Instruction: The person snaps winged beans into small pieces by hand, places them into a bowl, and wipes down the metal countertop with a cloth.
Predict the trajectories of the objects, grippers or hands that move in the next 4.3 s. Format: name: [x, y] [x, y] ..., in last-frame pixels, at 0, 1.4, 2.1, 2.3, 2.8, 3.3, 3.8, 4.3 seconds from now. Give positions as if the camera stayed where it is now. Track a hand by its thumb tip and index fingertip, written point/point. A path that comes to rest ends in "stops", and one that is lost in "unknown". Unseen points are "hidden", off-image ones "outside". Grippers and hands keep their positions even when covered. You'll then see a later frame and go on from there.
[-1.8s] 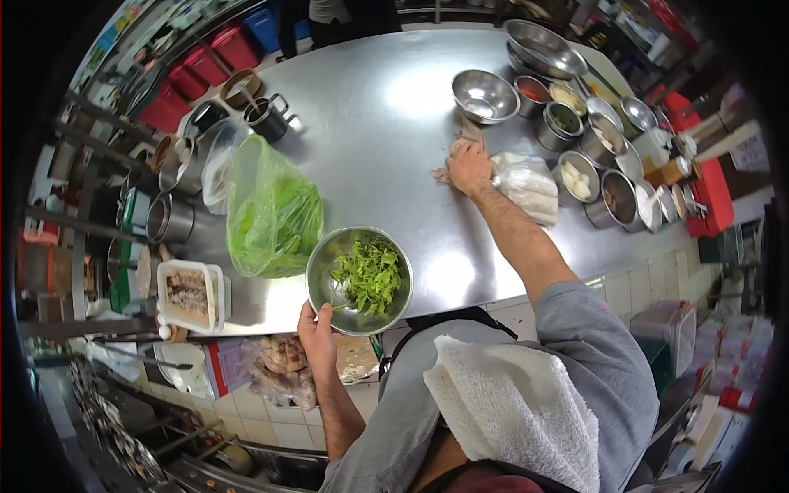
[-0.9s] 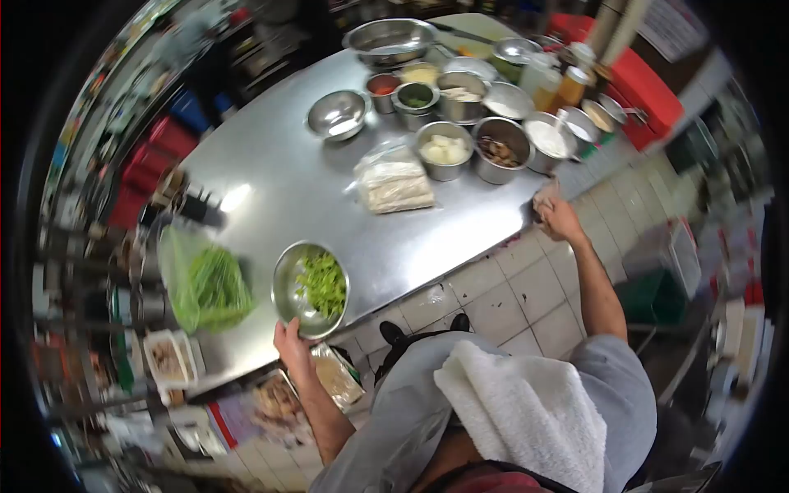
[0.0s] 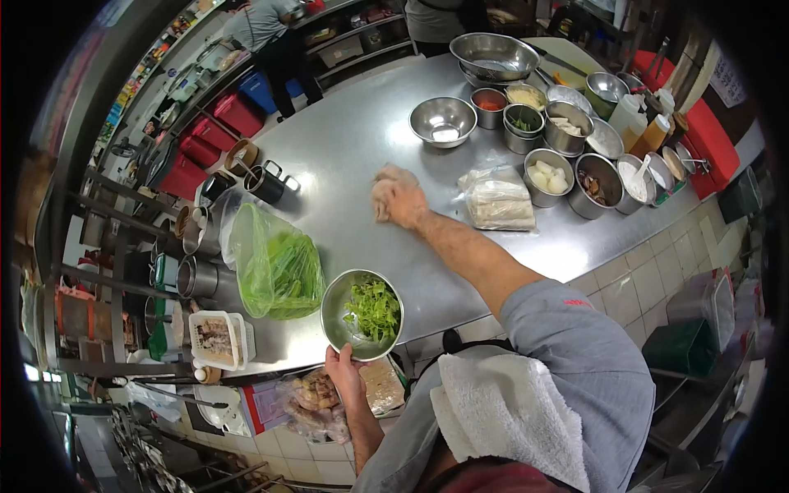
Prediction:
steel mixing bowl: [361, 316] [655, 305] [647, 298] [635, 294] [629, 297] [631, 305] stops
beige wiping cloth: [391, 189] [462, 251] stops
right hand: [388, 209]/[389, 194] [665, 323]/[660, 312] [660, 317]/[654, 306] [651, 312]/[645, 301] [646, 312]/[639, 302] [646, 321]/[640, 311] stops

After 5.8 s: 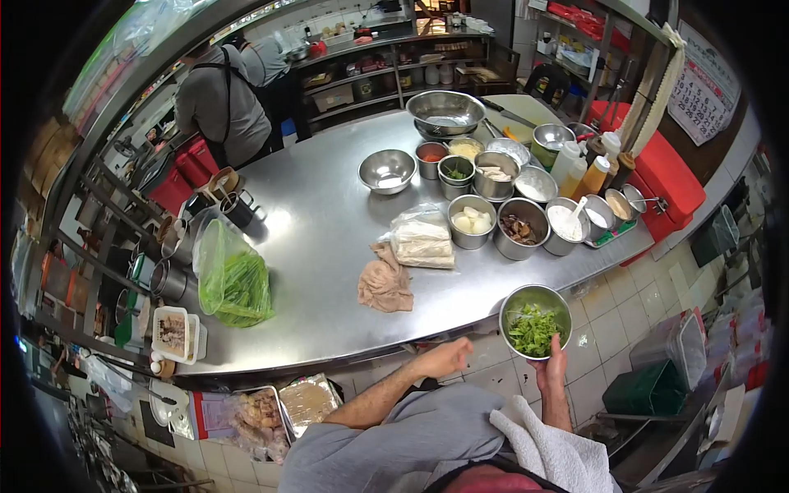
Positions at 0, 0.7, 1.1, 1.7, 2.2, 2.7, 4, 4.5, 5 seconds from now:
steel mixing bowl: [535, 322] [533, 312] [528, 310] [568, 320] [633, 344] [641, 342] [695, 380] [671, 346] [617, 317]
left hand: [467, 359]/[466, 358] [387, 389]/[377, 387] [394, 376]/[389, 369] [395, 365]/[399, 363] [472, 355]/[460, 359] [634, 317]/[632, 323] [603, 338]/[588, 342] [605, 360]/[591, 360] [534, 413]/[521, 417]
right hand: [559, 333]/[550, 328] [557, 322]/[548, 318] [551, 320]/[542, 316] [566, 351]/[571, 339] [633, 367]/[639, 359] [648, 359]/[649, 352] [670, 377]/[666, 382] [675, 346]/[674, 350] [630, 336]/[629, 335]

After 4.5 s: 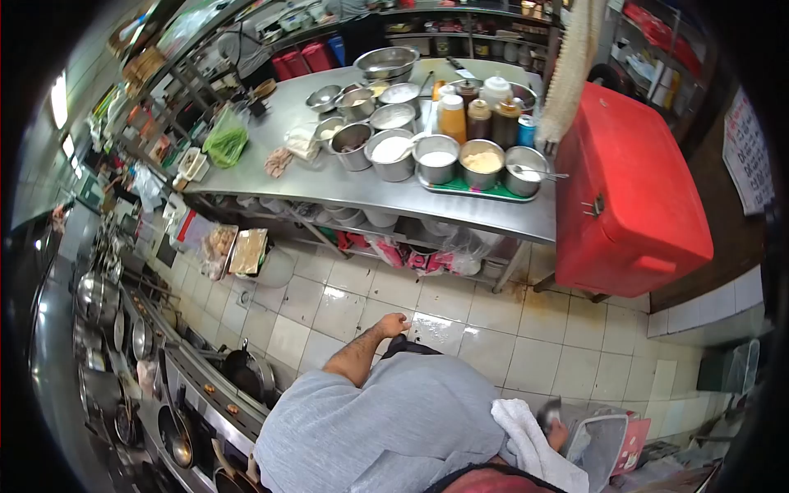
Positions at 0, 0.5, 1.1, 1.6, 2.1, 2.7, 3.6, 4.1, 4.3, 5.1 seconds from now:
steel mixing bowl: [549, 415] [373, 243] [265, 192] [239, 172] [225, 174] [253, 176] [290, 182] [264, 142] [276, 111] [308, 110]
beige wiping cloth: [279, 161] [279, 161] [279, 161] [279, 161] [275, 159] [255, 162] [307, 192] [299, 182] [284, 169] [312, 99]
empty steel bowl: [324, 97] [324, 97] [324, 97] [324, 97] [324, 97] [324, 97] [324, 97] [324, 97] [324, 97] [301, 110]
left hand: [411, 326]/[405, 319] [331, 321]/[326, 320] [294, 344]/[294, 350] [220, 191]/[230, 189] [208, 182]/[218, 178] [232, 171]/[242, 168] [270, 169]/[278, 161] [240, 143]/[248, 143] [250, 112]/[258, 112] [291, 116]/[293, 116]
right hand: [552, 421]/[551, 425] [374, 275]/[370, 271] [278, 205]/[270, 203] [254, 177]/[247, 177] [264, 170]/[263, 157] [245, 168]/[243, 157] [290, 189]/[295, 184] [286, 179]/[288, 173] [272, 170]/[275, 162] [297, 97]/[303, 92]

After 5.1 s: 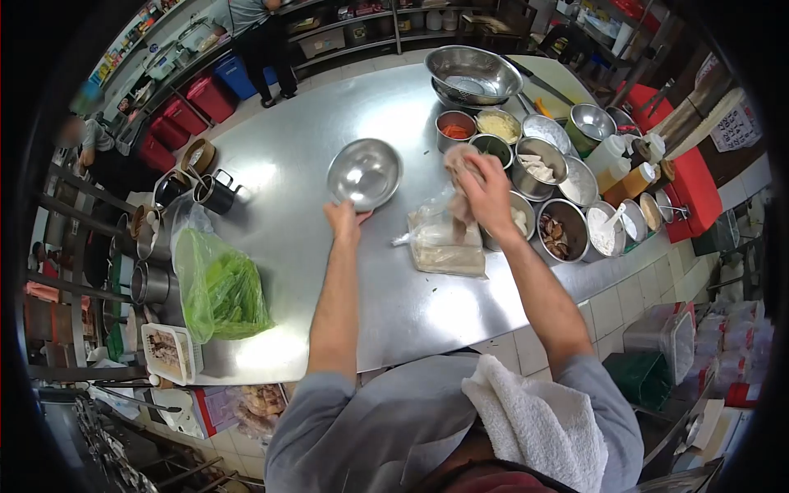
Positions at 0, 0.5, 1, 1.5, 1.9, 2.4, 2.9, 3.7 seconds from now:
steel mixing bowl: [365, 174] [287, 292] [292, 298] [365, 206] [400, 172] stops
beige wiping cloth: [461, 166] [402, 148] [387, 195] [529, 289] [516, 302] [646, 257] [573, 308] [502, 283]
empty steel bowl: [365, 179] [287, 294] [292, 302] [365, 210] [402, 177] stops
left hand: [353, 197]/[346, 194] [287, 321]/[275, 318] [292, 329]/[279, 327] [359, 235]/[350, 233] [373, 220]/[362, 216] [406, 290]/[392, 285] [402, 328]/[384, 327] [209, 275]/[166, 278]
right hand: [463, 175]/[465, 159] [403, 144]/[396, 136] [373, 208]/[375, 192] [520, 306]/[522, 290] [517, 327]/[516, 316] [652, 261]/[651, 252] [592, 315]/[582, 306] [488, 318]/[489, 298]

